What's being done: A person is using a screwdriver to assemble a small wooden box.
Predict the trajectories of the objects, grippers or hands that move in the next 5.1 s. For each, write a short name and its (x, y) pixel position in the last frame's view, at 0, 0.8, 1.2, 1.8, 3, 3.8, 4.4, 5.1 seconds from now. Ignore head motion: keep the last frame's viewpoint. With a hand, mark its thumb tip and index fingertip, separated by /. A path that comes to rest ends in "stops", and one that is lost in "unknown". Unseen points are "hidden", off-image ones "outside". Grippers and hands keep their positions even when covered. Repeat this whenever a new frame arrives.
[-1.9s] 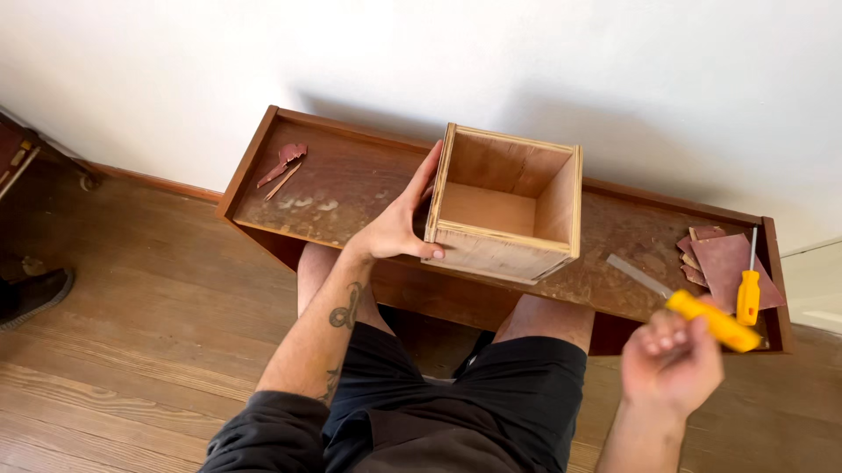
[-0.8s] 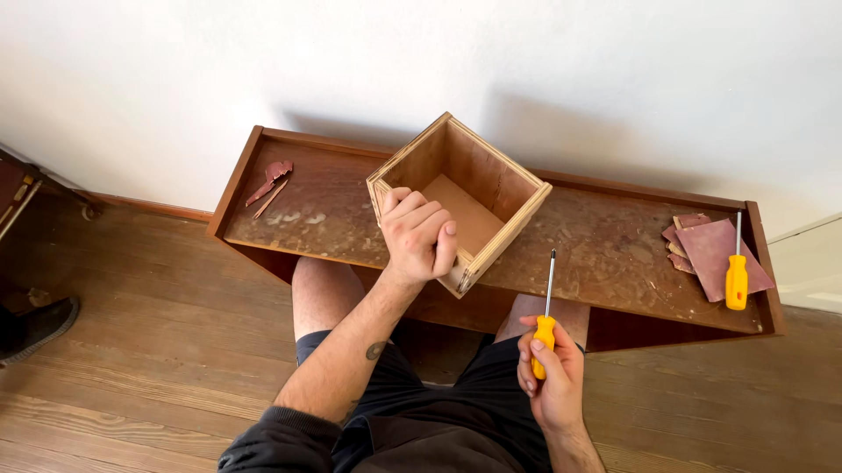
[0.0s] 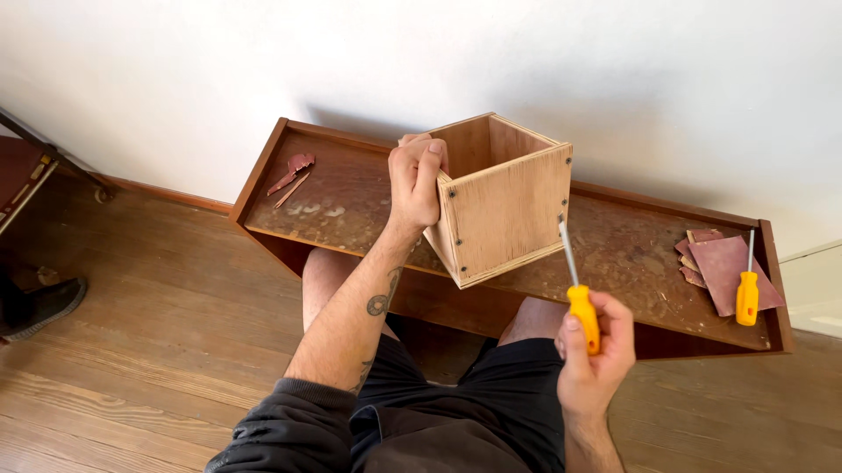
yellow-handled screwdriver: (579, 294) (511, 270) (526, 256) (549, 252) (562, 273) (552, 259) (554, 255) (561, 244)
small black screw: (451, 193) (460, 191) (455, 187) (470, 188) (490, 220) (479, 204) (474, 199) (471, 197)
left hand: (434, 147)/(435, 185) (435, 149)/(436, 182) (432, 144)/(434, 176) (439, 147)/(430, 175) (457, 174)/(445, 192) (447, 162)/(433, 181) stops
right hand: (567, 318)/(584, 301) (517, 283)/(526, 271) (541, 275)/(553, 258) (554, 271)/(570, 254) (574, 276)/(574, 263) (577, 286)/(593, 267) (582, 297)/(615, 262) (615, 283)/(654, 268)

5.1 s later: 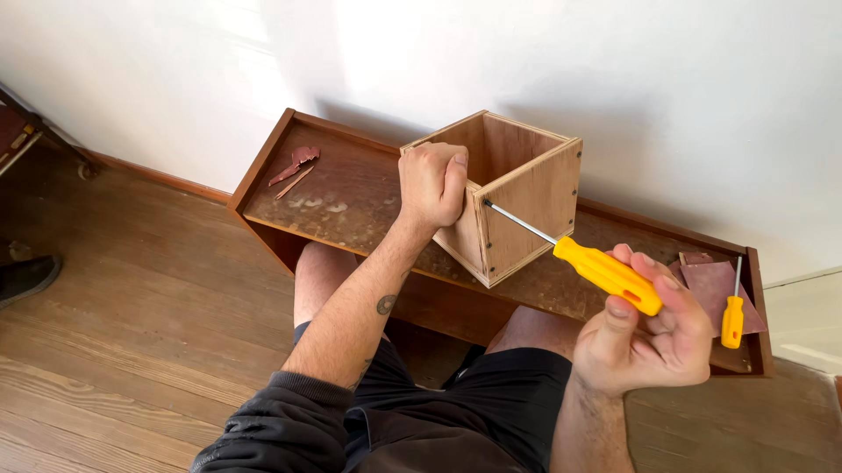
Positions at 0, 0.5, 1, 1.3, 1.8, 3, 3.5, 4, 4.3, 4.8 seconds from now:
yellow-handled screwdriver: (574, 255) (579, 248) (573, 245) (586, 257) (587, 265) (579, 257) (586, 257) (588, 269) (568, 257) (566, 240)
small black screw: (487, 202) (490, 205) (487, 200) (494, 216) (497, 221) (487, 205) (489, 209) (496, 220) (487, 204) (480, 195)
left hand: (457, 162)/(440, 180) (460, 163)/(445, 183) (460, 156)/(442, 184) (465, 167)/(450, 194) (471, 173)/(459, 192) (458, 161)/(443, 186) (459, 161)/(444, 186) (471, 169)/(455, 195) (460, 158)/(444, 183) (452, 151)/(438, 177)
right hand: (626, 297)/(665, 286) (644, 294)/(674, 273) (619, 287)/(658, 259) (647, 297)/(679, 275) (640, 318)/(695, 297) (647, 315)/(677, 278) (653, 298)/(719, 280) (651, 321)/(682, 297) (622, 314)/(655, 307) (629, 283)/(652, 273)

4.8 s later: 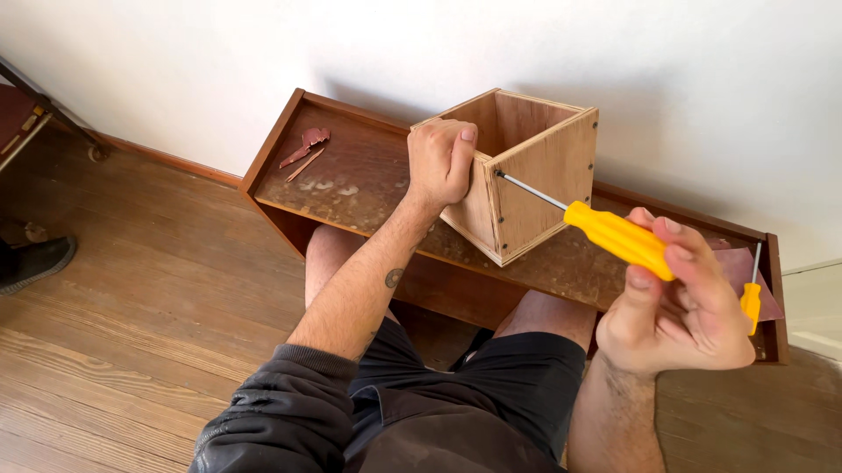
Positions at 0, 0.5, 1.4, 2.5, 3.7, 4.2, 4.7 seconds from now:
yellow-handled screwdriver: (588, 221) (583, 216) (612, 220) (603, 201) (587, 217) (598, 223) (593, 222)
small black screw: (499, 173) (496, 163) (518, 188) (515, 156) (503, 168) stops
right hand: (653, 264)/(678, 255) (640, 259)/(681, 219) (674, 263)/(704, 234) (659, 241)/(691, 222) (650, 263)/(675, 237) (653, 277)/(676, 243) (655, 272)/(680, 234)

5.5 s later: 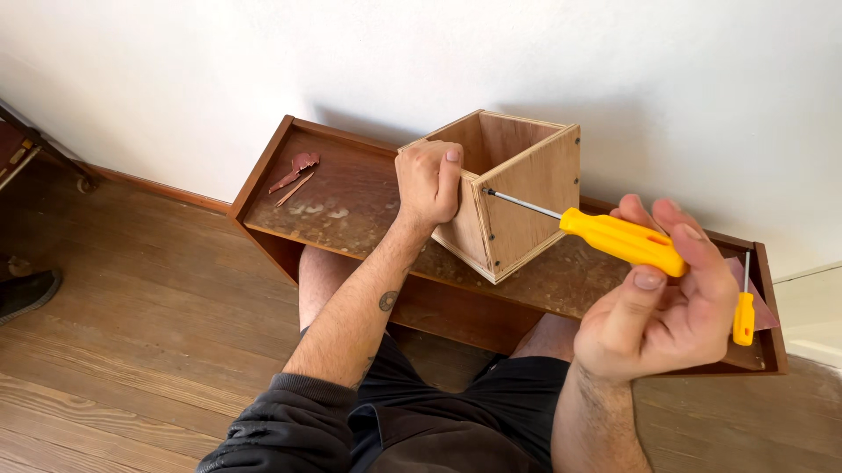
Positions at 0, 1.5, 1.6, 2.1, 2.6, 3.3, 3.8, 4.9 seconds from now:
yellow-handled screwdriver: (584, 226) (587, 218) (585, 215) (593, 222) (595, 218) (598, 215) (603, 217) (597, 223)
small black screw: (487, 192) (492, 182) (490, 179) (496, 193) (496, 189) (505, 191) stops
right hand: (650, 266)/(681, 233) (659, 261)/(718, 236) (658, 260)/(688, 232) (664, 259)/(713, 228) (664, 255)/(711, 229) (662, 246)/(707, 226) (662, 242)/(700, 228) (653, 279)/(692, 235)

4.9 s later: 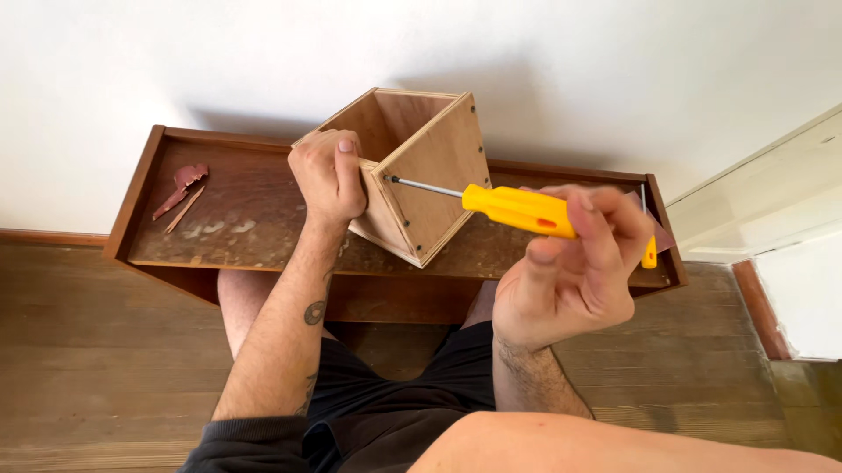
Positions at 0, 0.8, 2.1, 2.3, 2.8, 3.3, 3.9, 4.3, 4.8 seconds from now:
right hand: (546, 249)/(574, 198) (546, 231)/(568, 203) (563, 236)/(580, 223) (561, 228)/(605, 200) (555, 229)/(585, 202) (558, 233)/(575, 204) (550, 254)/(573, 216) (549, 237)/(590, 194) (557, 242)/(573, 216)

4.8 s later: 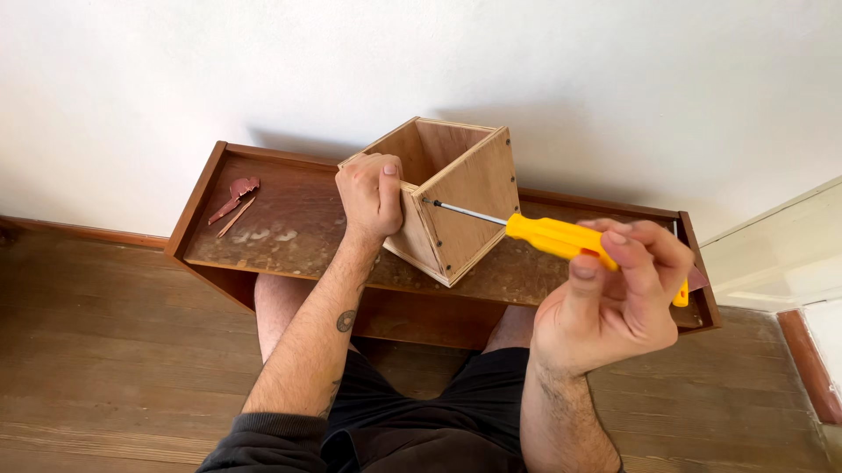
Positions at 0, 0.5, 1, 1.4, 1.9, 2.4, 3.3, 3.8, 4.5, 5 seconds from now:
yellow-handled screwdriver: (529, 230) (529, 232) (531, 221) (538, 221) (535, 216) (540, 226) (501, 241) (486, 232) (609, 261) (634, 272)
small black screw: (433, 202) (434, 205) (432, 201) (436, 205) (431, 198) (433, 203) (436, 206) (437, 211) (551, 236) (600, 247)
right hand: (586, 262)/(602, 239) (596, 273)/(621, 235) (584, 254)/(618, 237) (595, 246)/(624, 224) (582, 236)/(639, 209) (570, 239)/(627, 238) (471, 218)/(474, 221) (446, 206)/(451, 215) (585, 246)/(584, 237) (606, 266)/(605, 251)

